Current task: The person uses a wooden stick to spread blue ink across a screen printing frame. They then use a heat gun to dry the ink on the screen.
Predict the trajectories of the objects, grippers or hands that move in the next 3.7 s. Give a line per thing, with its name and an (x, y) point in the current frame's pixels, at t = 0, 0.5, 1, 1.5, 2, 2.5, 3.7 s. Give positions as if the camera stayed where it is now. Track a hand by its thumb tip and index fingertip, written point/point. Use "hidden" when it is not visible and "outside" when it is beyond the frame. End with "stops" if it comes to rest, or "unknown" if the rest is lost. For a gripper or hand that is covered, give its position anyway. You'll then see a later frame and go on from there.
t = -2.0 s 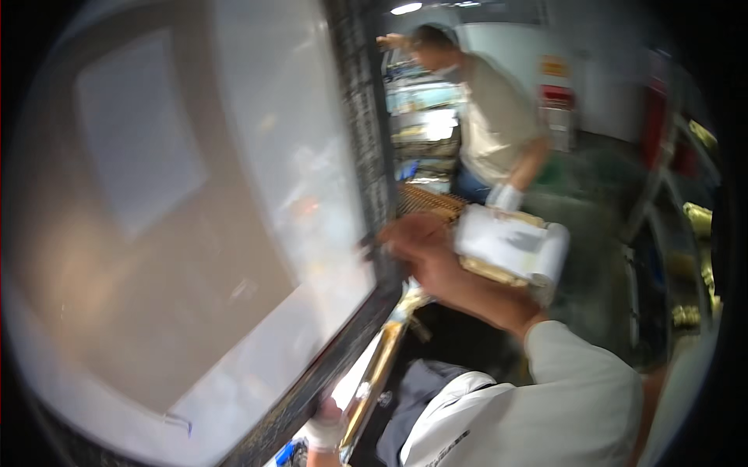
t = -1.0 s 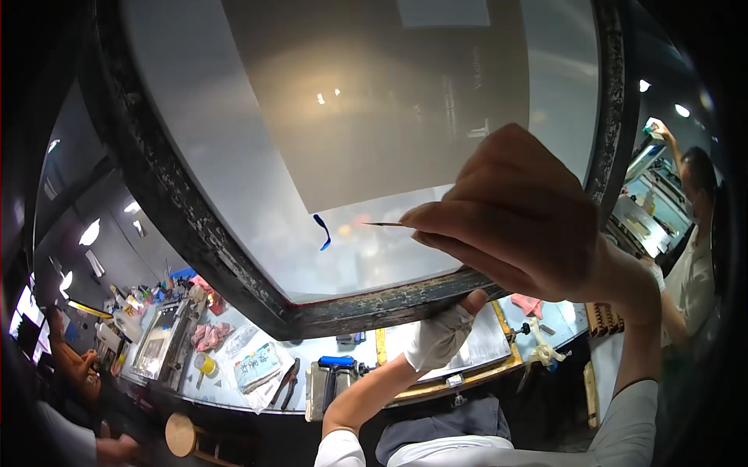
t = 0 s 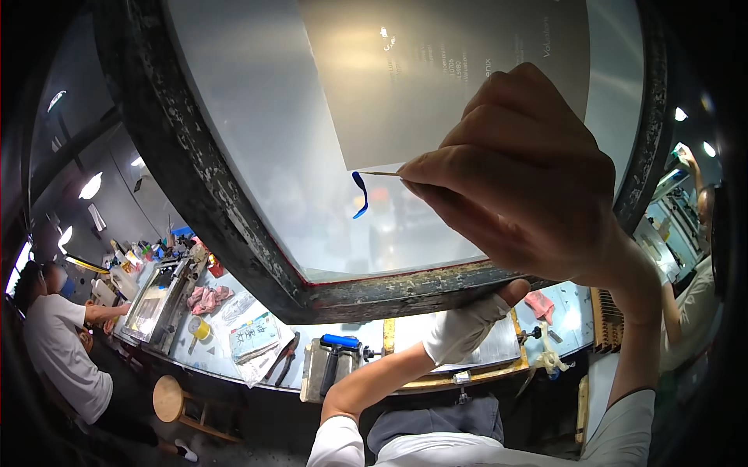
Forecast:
screen printing frame: (427, 26) (427, 26) (430, 25) (429, 24) (427, 22) (379, 12) (392, 17)
thin wooden stick: (392, 174) (423, 115) (430, 84) (429, 88) (439, 93) (519, 66) (465, 67)
left hand: (513, 288)/(517, 269) (513, 288)/(516, 270) (517, 278)/(522, 272) (521, 286)/(521, 256) (512, 282)/(514, 264) (492, 280)/(491, 225) (498, 282)/(504, 230)
right hand: (434, 192)/(460, 184) (455, 134)/(461, 110) (464, 99)/(457, 75) (465, 98)/(455, 78) (474, 102)/(468, 82) (547, 92)/(549, 64) (492, 79)/(512, 62)

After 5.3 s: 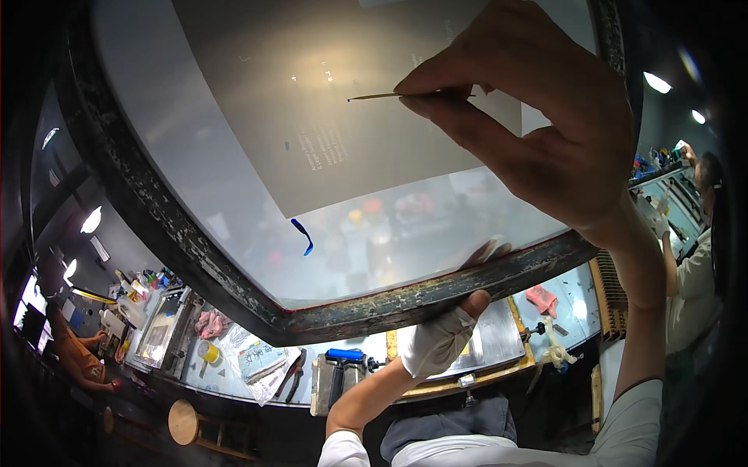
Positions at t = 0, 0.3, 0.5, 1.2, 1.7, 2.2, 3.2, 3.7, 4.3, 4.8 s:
screen printing frame: (351, 41) (351, 41) (352, 41) (346, 41) (291, 40) (307, 42) (306, 43) (311, 43) (348, 42) (300, 64)
thin wooden stick: (393, 95) (395, 100) (393, 98) (396, 90) (466, 93) (425, 110) (424, 113) (430, 122) (322, 224) (371, 212)
right hand: (434, 95)/(437, 80) (439, 98)/(442, 83) (431, 99)/(437, 85) (452, 88)/(450, 75) (506, 118)/(509, 99) (445, 117)/(444, 107) (446, 121)/(446, 109) (463, 135)/(466, 118) (375, 237)/(363, 221) (435, 221)/(434, 203)

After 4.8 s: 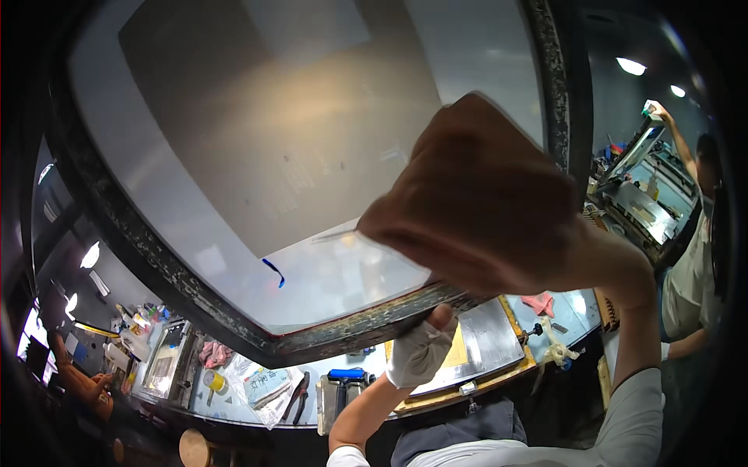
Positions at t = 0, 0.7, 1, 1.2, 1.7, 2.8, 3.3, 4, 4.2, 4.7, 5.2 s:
screen printing frame: (286, 91) (267, 103) (258, 109) (262, 112) (264, 122) (308, 138) (311, 140) (317, 138) (329, 147) (360, 176) (367, 178)
thin wooden stick: (348, 232) (444, 129) (438, 133) (429, 143) (424, 146) (379, 130) (376, 131) (378, 133) (392, 128) (354, 112) (355, 121)
right hand: (411, 236)/(403, 221) (482, 140)/(475, 118) (475, 142)/(467, 122) (466, 148)/(456, 129) (439, 152)/(436, 132) (414, 128)/(402, 118) (394, 134)/(384, 123) (395, 133)/(389, 121) (409, 135)/(404, 118) (378, 119)/(365, 96) (385, 120)/(370, 111)

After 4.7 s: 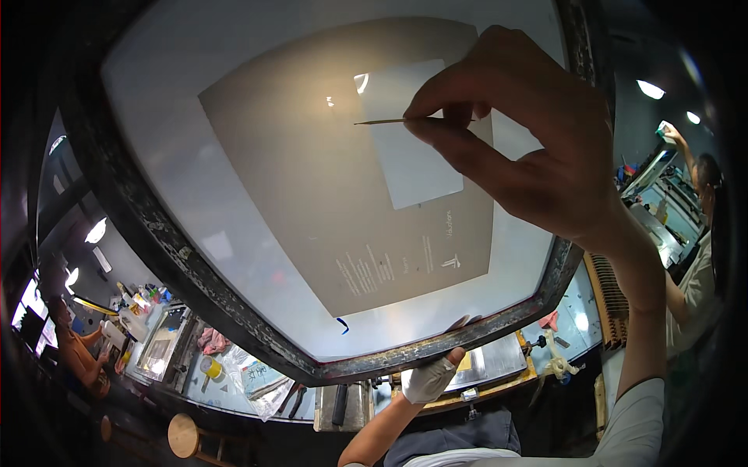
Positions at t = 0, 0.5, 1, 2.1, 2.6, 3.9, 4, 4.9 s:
screen printing frame: (368, 181) (375, 183) (376, 186) (375, 192) (375, 183) (381, 157) (385, 167) (391, 211)
thin wooden stick: (399, 120) (390, 128) (392, 131) (399, 122) (419, 209) (369, 317) (380, 316) (395, 130)
left hand: (460, 354)/(461, 317) (459, 352)/(457, 319) (457, 353)/(456, 319) (460, 354)/(458, 319) (458, 352)/(458, 318) (472, 362)/(471, 342) (468, 362)/(467, 342) (457, 370)/(457, 339)
right hand: (418, 129)/(415, 105) (418, 129)/(409, 120) (420, 133)/(411, 124) (426, 125)/(421, 112) (441, 216)/(445, 200) (401, 330)/(398, 308) (413, 304)/(420, 292) (414, 134)/(408, 116)

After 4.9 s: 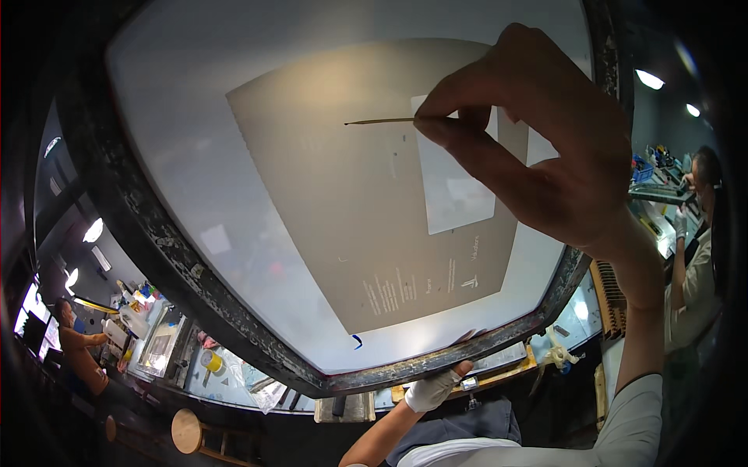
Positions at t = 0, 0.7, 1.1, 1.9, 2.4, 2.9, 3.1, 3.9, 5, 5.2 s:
screen printing frame: (395, 198) (400, 195) (405, 192) (416, 184) (419, 189) (422, 189) (423, 188) (393, 188) (386, 188) (383, 189)
thin wooden stick: (404, 119) (394, 115) (398, 121) (367, 133) (377, 133) (365, 146) (367, 144) (411, 111) (440, 118) (419, 129)
right hand: (428, 122)/(424, 101) (435, 125)/(424, 107) (443, 125)/(431, 110) (408, 136)/(397, 126) (418, 137)/(411, 121) (407, 150)/(398, 136) (406, 149)/(397, 135) (464, 105)/(459, 103) (482, 126)/(482, 115) (464, 129)/(462, 118)

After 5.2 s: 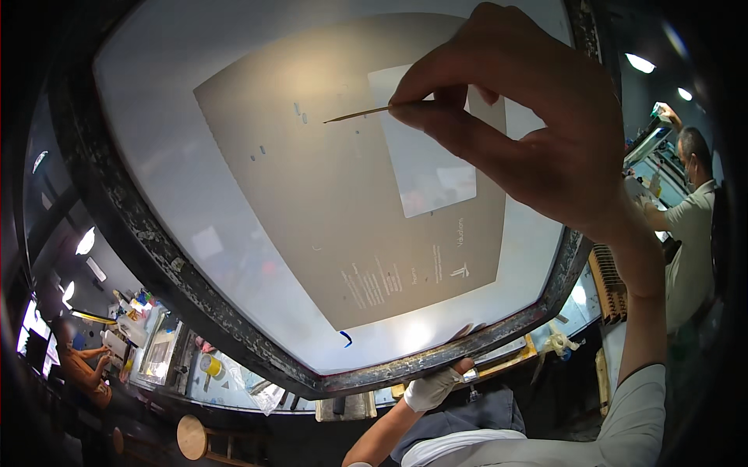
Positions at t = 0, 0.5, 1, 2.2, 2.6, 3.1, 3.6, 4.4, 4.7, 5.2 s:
screen printing frame: (368, 181) (368, 181) (368, 181) hidden hidden (365, 179) (365, 179) (363, 131) (349, 142) (357, 30)
thin wooden stick: (381, 110) (371, 110) (402, 95) (399, 98) (404, 89) (408, 97) (412, 103) (449, 204) (476, 243) (474, 227)
right hand: (430, 106)/(424, 93) (413, 101)/(417, 90) (449, 91)/(439, 77) (443, 91)/(440, 83) (447, 92)/(443, 84) (449, 96)/(444, 89) (455, 99)/(450, 96) (483, 210)/(480, 203) (508, 239)/(504, 233) (513, 230)/(519, 228)

